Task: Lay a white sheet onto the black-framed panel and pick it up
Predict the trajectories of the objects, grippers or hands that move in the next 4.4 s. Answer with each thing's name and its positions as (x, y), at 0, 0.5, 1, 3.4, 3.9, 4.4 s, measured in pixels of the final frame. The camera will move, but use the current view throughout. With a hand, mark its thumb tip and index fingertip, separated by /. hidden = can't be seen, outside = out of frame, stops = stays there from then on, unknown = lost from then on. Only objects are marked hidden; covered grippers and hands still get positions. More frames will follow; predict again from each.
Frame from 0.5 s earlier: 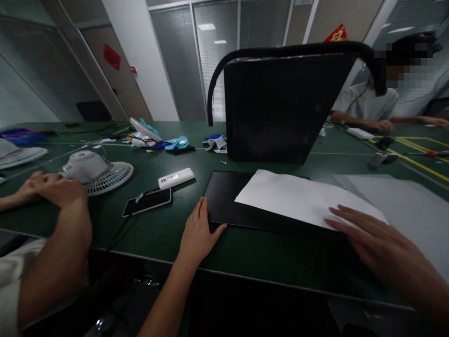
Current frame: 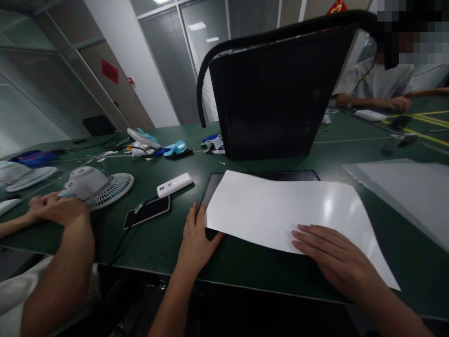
white sheet: (291, 213) (284, 204) (271, 199) (266, 201) (266, 201) hidden
translucent plastic film: (414, 197) (414, 197) (414, 197) hidden (296, 219) (276, 203)
left hand: (218, 228)/(204, 203) (221, 229)/(219, 217) (222, 229)/(210, 213) (220, 230)/(214, 215) (219, 228)/(207, 207) (219, 228)/(208, 210)
right hand: (315, 250)/(295, 242) (325, 236)/(312, 226) (314, 235)/(307, 224) unknown

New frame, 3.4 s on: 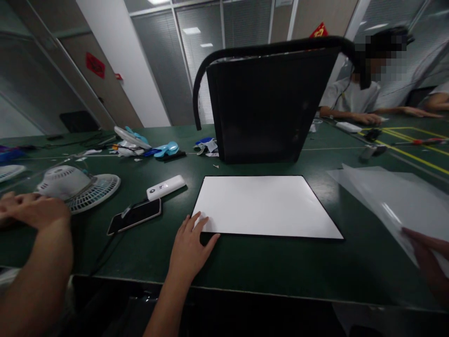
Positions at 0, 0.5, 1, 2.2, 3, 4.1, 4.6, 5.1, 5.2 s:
translucent plastic film: hidden (293, 220) (269, 206) (262, 205) stops
translucent plastic film: hidden (392, 201) (392, 201) (392, 201) (392, 201) hidden hidden (376, 215) (345, 217)
left hand: (214, 234)/(208, 219) (214, 232)/(201, 211) (213, 232)/(202, 214) (210, 229)/(199, 217) (207, 229)/(200, 217) stops

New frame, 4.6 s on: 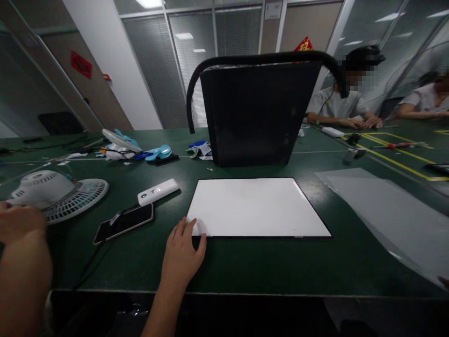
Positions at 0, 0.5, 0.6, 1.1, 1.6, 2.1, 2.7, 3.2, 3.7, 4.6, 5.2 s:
translucent plastic film: hidden (359, 212) (332, 215) (249, 211) (257, 207) (255, 206) (255, 205) (254, 206) (255, 206) (251, 209) (251, 209)
translucent plastic film: hidden (379, 200) (379, 200) (379, 200) (379, 200) (379, 200) (379, 200) (379, 200) (379, 200) (379, 200) (333, 207)

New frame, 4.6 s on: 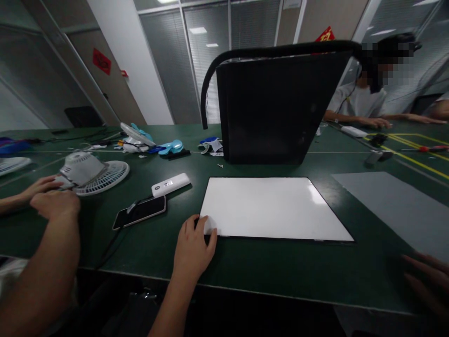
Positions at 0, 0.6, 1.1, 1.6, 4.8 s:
translucent plastic film: (400, 210) (361, 212) (329, 214) (273, 208) (269, 206)
left hand: (211, 229)/(207, 218) (211, 229)/(207, 218) (209, 227)/(205, 216) (209, 224)/(198, 210) (207, 229)/(202, 214)

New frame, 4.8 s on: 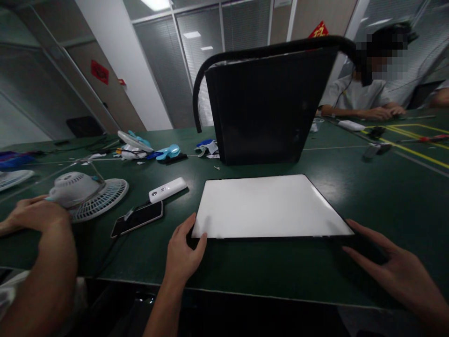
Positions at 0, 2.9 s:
black-framed panel: (264, 206) (386, 229)
translucent plastic film: (264, 206) (386, 230)
left hand: (202, 233)/(198, 218) (348, 234)/(385, 234)
right hand: (348, 247)/(350, 222) (379, 302)/(354, 245)

